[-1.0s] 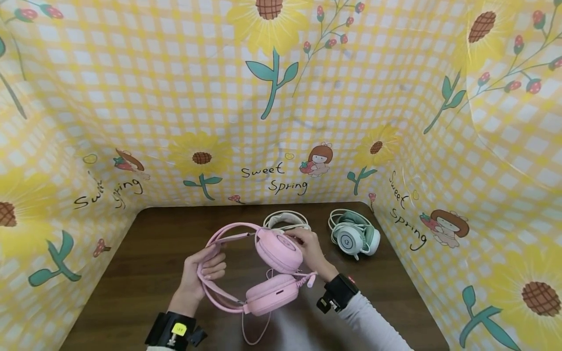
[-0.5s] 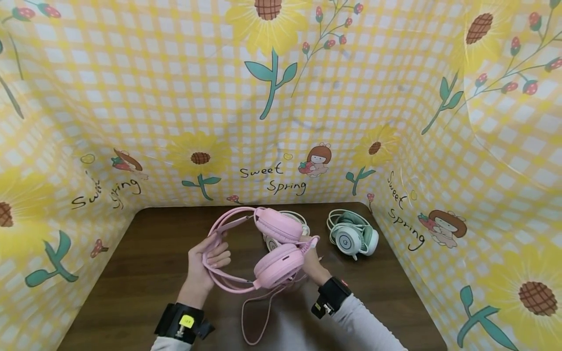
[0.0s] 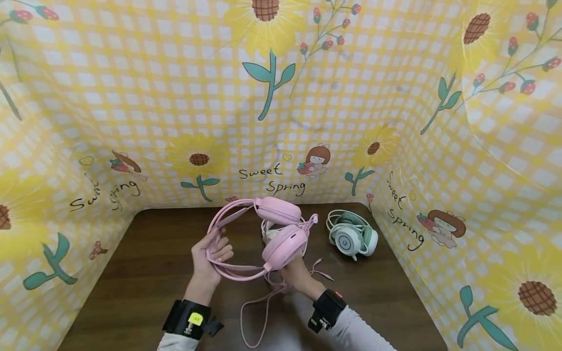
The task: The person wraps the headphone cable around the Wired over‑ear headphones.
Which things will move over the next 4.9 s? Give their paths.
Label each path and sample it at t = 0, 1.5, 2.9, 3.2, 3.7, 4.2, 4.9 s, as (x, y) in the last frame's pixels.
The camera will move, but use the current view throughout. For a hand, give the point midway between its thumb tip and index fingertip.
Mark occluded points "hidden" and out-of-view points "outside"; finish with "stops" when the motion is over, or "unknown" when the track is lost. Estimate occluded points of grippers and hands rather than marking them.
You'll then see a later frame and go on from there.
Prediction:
pink wired over-ear headphones: (262, 239) (230, 240) (244, 255) (251, 258) (259, 271) (257, 277) (257, 273)
left hand: (212, 229) (179, 243) (199, 247) (208, 248) (218, 254) (219, 259) (208, 253)

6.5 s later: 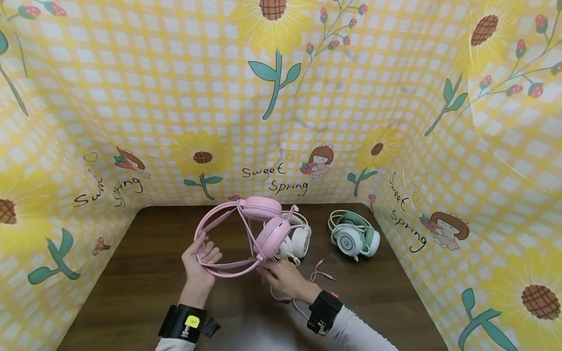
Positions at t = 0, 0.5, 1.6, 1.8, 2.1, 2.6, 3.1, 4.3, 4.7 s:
pink wired over-ear headphones: (245, 236) (239, 239) (216, 249) (220, 250) (230, 253) (236, 259) (244, 266) (261, 284) (258, 282)
left hand: (197, 236) (191, 240) (173, 251) (177, 251) (186, 250) (192, 252) (203, 254) (220, 263) (210, 262)
right hand: (250, 272) (248, 272) (281, 264) (279, 256) (278, 246) (280, 239) (280, 239) (273, 242) (279, 244)

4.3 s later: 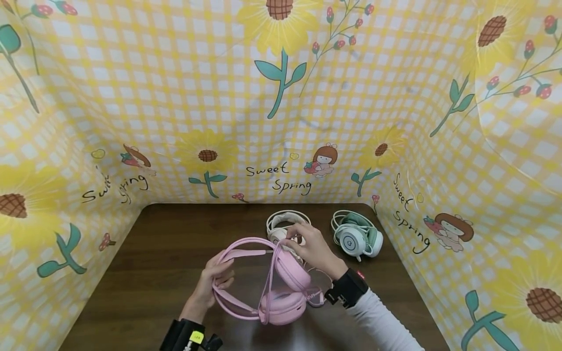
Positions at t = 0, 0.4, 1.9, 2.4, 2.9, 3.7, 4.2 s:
pink wired over-ear headphones: (264, 282) (261, 280) (270, 255) (257, 242) (243, 241) (234, 246) (230, 253)
left hand: (224, 261) (214, 260) (219, 244) (208, 238) (197, 240) (191, 247) (187, 251)

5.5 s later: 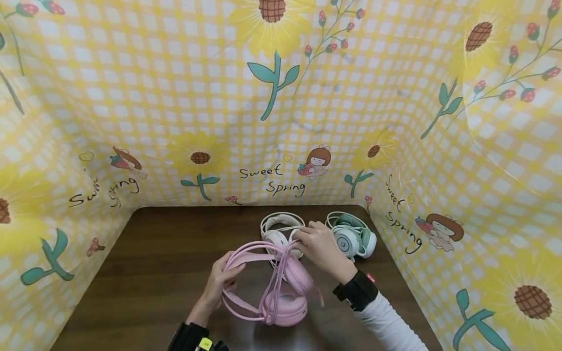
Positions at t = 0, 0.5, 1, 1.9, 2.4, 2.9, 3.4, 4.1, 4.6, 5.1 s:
pink wired over-ear headphones: (268, 285) (269, 288) (268, 288) (264, 277) (267, 273) (260, 263) (271, 251) (273, 250) (244, 260) (214, 251)
left hand: (236, 261) (232, 263) (233, 262) (229, 256) (227, 254) (254, 256) (258, 271) (249, 272) (230, 272) unknown
right hand: (282, 241) (283, 243) (279, 245) (268, 256) (268, 250) (265, 240) (278, 229) (283, 233) (250, 245) (227, 253)

